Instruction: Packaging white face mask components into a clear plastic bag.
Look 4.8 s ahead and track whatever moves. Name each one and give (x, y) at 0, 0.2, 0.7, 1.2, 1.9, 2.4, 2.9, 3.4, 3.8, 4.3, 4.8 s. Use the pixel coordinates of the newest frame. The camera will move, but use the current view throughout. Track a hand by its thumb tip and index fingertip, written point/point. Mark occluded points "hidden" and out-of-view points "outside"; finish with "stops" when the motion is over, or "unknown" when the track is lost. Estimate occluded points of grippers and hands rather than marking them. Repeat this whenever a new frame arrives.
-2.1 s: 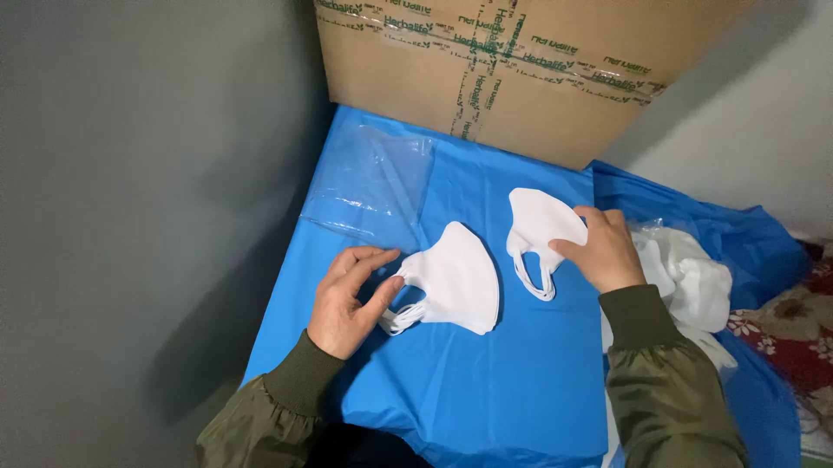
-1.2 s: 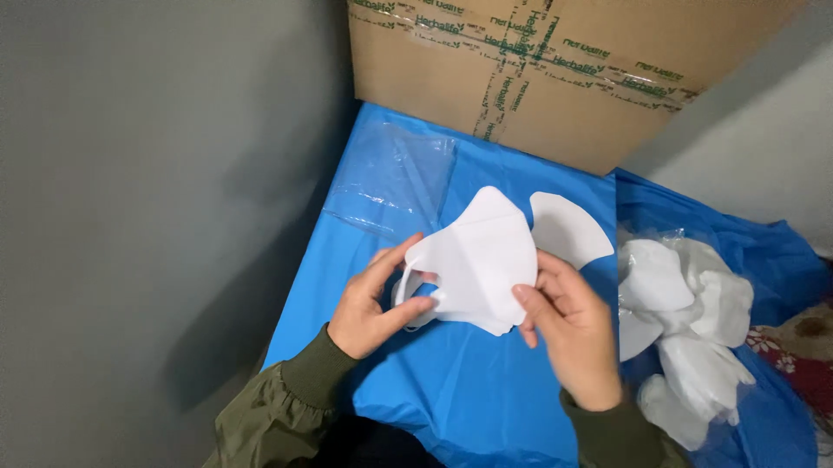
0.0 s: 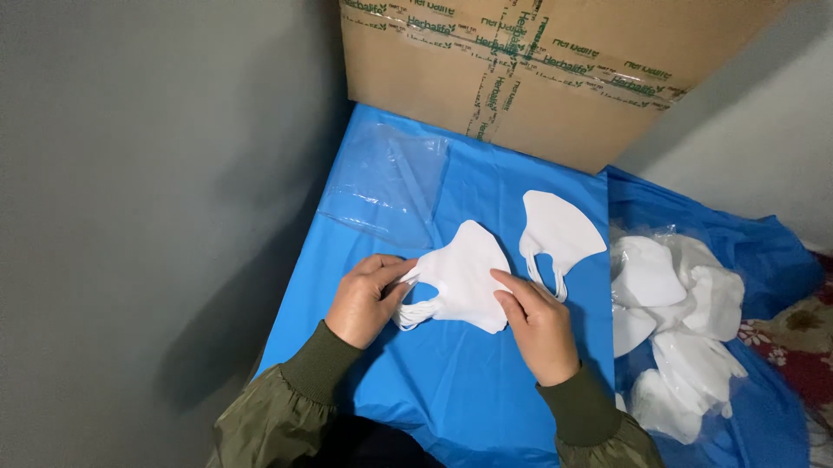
white face mask: (561, 229) (561, 229) (561, 229) (561, 228) (573, 223) (478, 252) (477, 266) (468, 270) (465, 273) (473, 275) (473, 275)
left hand: (409, 288)/(418, 264) (405, 285)/(421, 251) (423, 291)/(420, 250) (419, 277)/(409, 245) (419, 274)/(409, 241) (414, 283)/(409, 240) (411, 276)/(415, 252) (403, 282)/(427, 250) (399, 284)/(432, 270) (414, 284)/(414, 240) (416, 281)/(418, 246)
right hand: (499, 292)/(491, 268) (500, 294)/(488, 272) (546, 266)/(538, 250) (574, 242)/(600, 213) (607, 226)/(615, 219) (523, 284)/(521, 253) (512, 293)/(516, 256) (505, 295)/(492, 269) (507, 298)/(491, 275) (570, 245)/(594, 203) (568, 250)/(600, 207)

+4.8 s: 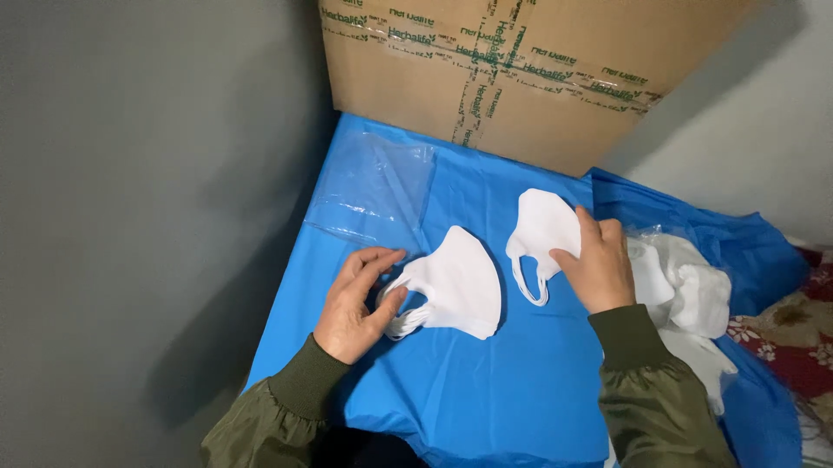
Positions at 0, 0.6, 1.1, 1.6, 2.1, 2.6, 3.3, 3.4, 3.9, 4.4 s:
white face mask: (545, 227) (537, 235) (461, 265) (456, 275) (452, 279) (460, 280) (460, 280) (460, 280) (460, 280) hidden
white face mask: hidden hidden (546, 232) (546, 232) (546, 232) (546, 232) (545, 231) (545, 228) (534, 220) (469, 261)
left hand: (403, 289)/(404, 253) (409, 295)/(402, 247) (393, 283)/(399, 253) (397, 293)/(402, 263) (385, 288)/(415, 272) (405, 290)/(397, 243) (398, 282)/(393, 248) (398, 281)/(392, 246) (402, 284)/(398, 244) (393, 280)/(393, 247)
right hand: (554, 252)/(584, 210) (570, 245)/(570, 234) (502, 291)/(511, 244) (493, 286)/(487, 253) (495, 295)/(476, 275) (538, 266)/(533, 246) (560, 251)/(586, 212) (560, 251)/(584, 211) (571, 237)/(568, 222) (515, 287)/(518, 241)

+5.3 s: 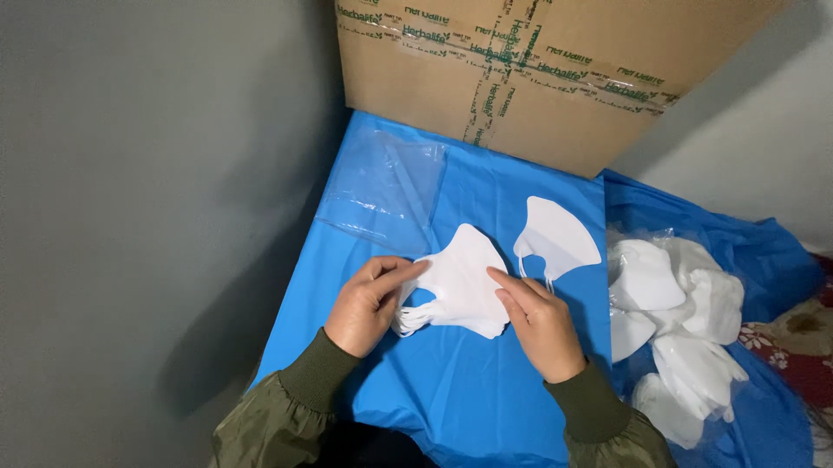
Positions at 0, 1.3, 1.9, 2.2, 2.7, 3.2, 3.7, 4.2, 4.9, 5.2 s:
white face mask: (557, 237) (555, 232) (500, 266) (475, 268) (464, 276) hidden hidden hidden hidden hidden
stack of white face masks: (462, 287) (462, 287) (462, 287) (462, 287) (462, 287) (462, 279) (493, 255) (481, 276) (529, 261) (550, 252)
left hand: (397, 286)/(427, 263) (418, 285)/(415, 245) (431, 280)/(436, 243) (410, 272)/(416, 250) (404, 293)/(413, 258) (399, 293)/(409, 267) (468, 278)/(436, 242) (467, 312)/(446, 274) (461, 316)/(455, 269) (467, 317)/(469, 311)
right hand: (504, 294)/(489, 270) (582, 237)/(588, 233) (535, 291)/(541, 244) (511, 285)/(518, 252) (502, 291)/(498, 265) (497, 293)/(492, 269) (495, 299)/(506, 266) (499, 320)/(501, 300) (492, 348)/(508, 295) (497, 354)/(511, 298)

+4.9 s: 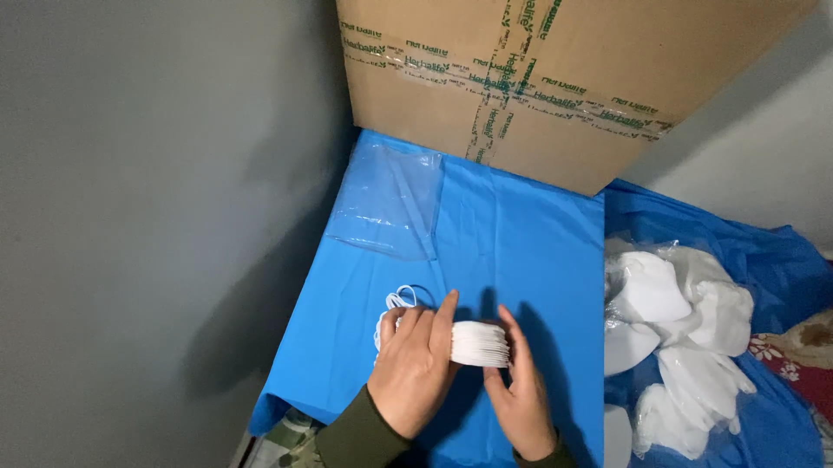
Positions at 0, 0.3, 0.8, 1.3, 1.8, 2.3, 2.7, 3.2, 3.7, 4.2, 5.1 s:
stack of white face masks: (475, 344) (486, 347) (483, 340) (482, 338) (451, 350) (446, 343) (432, 304) (432, 299) (435, 281) (419, 291) (410, 277)
clear plastic bag: (387, 202) (387, 202) (387, 202) (387, 202) (387, 202) (399, 204) (439, 243) (437, 231) (448, 240) (434, 250) (436, 246)
left hand: (457, 336)/(452, 292) (461, 339)/(463, 333) (467, 345)/(464, 339) (476, 385)/(455, 321) (412, 387)/(406, 329) (373, 208)/(367, 210) (427, 275)/(431, 264) (431, 271)/(423, 271) (427, 289)/(388, 231) (419, 289)/(406, 256) (399, 292)/(389, 255)
right hand: (489, 364)/(505, 313) (493, 370)/(508, 317) (479, 376)/(492, 317) (498, 365)/(526, 307) (488, 355)/(511, 303) (487, 356)/(509, 300) (467, 326)/(457, 293) (465, 319)/(457, 295) (470, 304)/(462, 286) (460, 352)/(449, 283) (452, 313)/(433, 278)

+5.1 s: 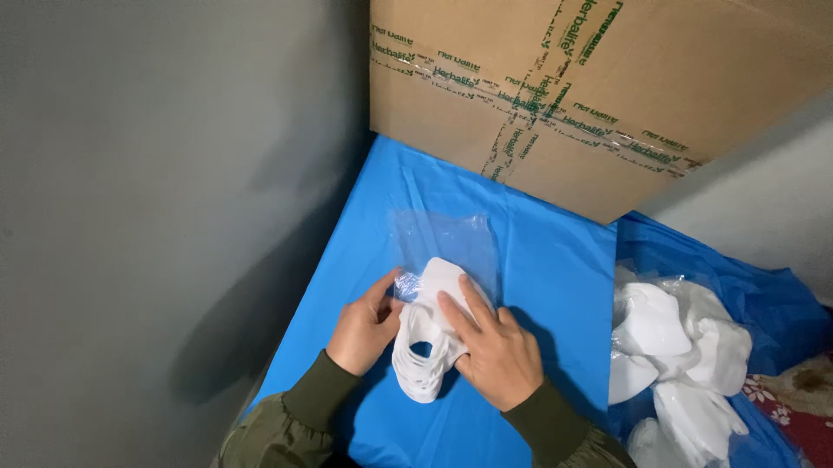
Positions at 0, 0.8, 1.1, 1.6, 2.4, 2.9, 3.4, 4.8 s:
stack of white face masks: (440, 309) (447, 284) (444, 265) (456, 277) (440, 244) (446, 257) (445, 258) (457, 267)
clear plastic bag: (444, 261) (436, 256) (434, 248) (448, 252) (433, 243) (442, 262) (441, 262) (455, 275)
left hand: (404, 307)/(396, 267) (403, 316)/(399, 263) (388, 310)/(386, 261) (401, 301)/(413, 258) (395, 291)/(406, 256) (398, 302)/(410, 262) (439, 333)/(435, 296) (419, 313)/(424, 266)
right hand: (458, 334)/(442, 297) (468, 303)/(419, 276) (456, 286)/(417, 260) (461, 303)/(431, 279) (439, 266)/(409, 233) (447, 283)/(431, 245) (443, 298)/(459, 265) (433, 358)/(452, 316)

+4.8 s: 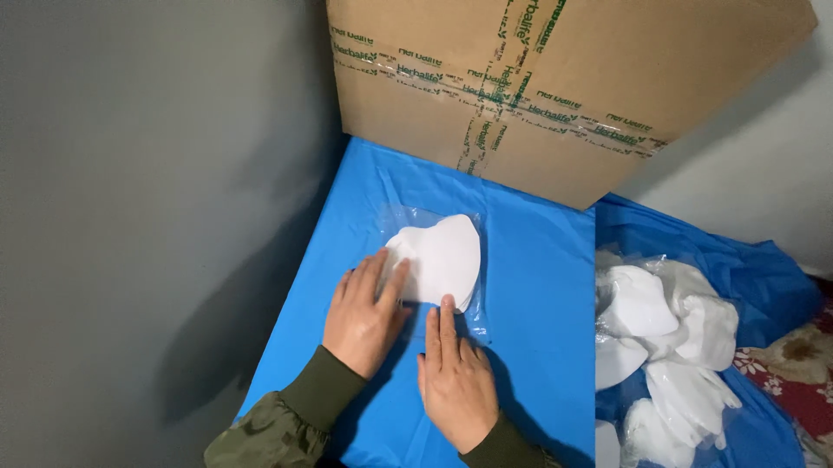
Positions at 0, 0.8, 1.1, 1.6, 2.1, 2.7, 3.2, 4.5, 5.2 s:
stack of white face masks: (437, 261) (433, 261) (432, 263) (438, 265) (441, 273) (443, 273) (441, 273) (673, 345) (700, 363)
clear plastic bag: (435, 269) (431, 269) (430, 270) (436, 272) (438, 284) (439, 285) (438, 272) (673, 345) (700, 363)
left hand: (403, 310)/(403, 263) (425, 315)/(397, 267) (406, 320)/(398, 319) (397, 304)/(393, 288) (403, 311)/(386, 316) (405, 315)/(415, 304) (414, 309)/(396, 309) (435, 332)/(437, 292) (418, 322)/(428, 300)
right hand: (419, 354)/(434, 311) (415, 365)/(433, 314) (441, 332)/(436, 297) (404, 393)/(414, 340) (448, 395)/(438, 365) (481, 356)/(472, 343) (482, 305)/(479, 307) (699, 386)/(746, 353) (600, 436)/(618, 431)

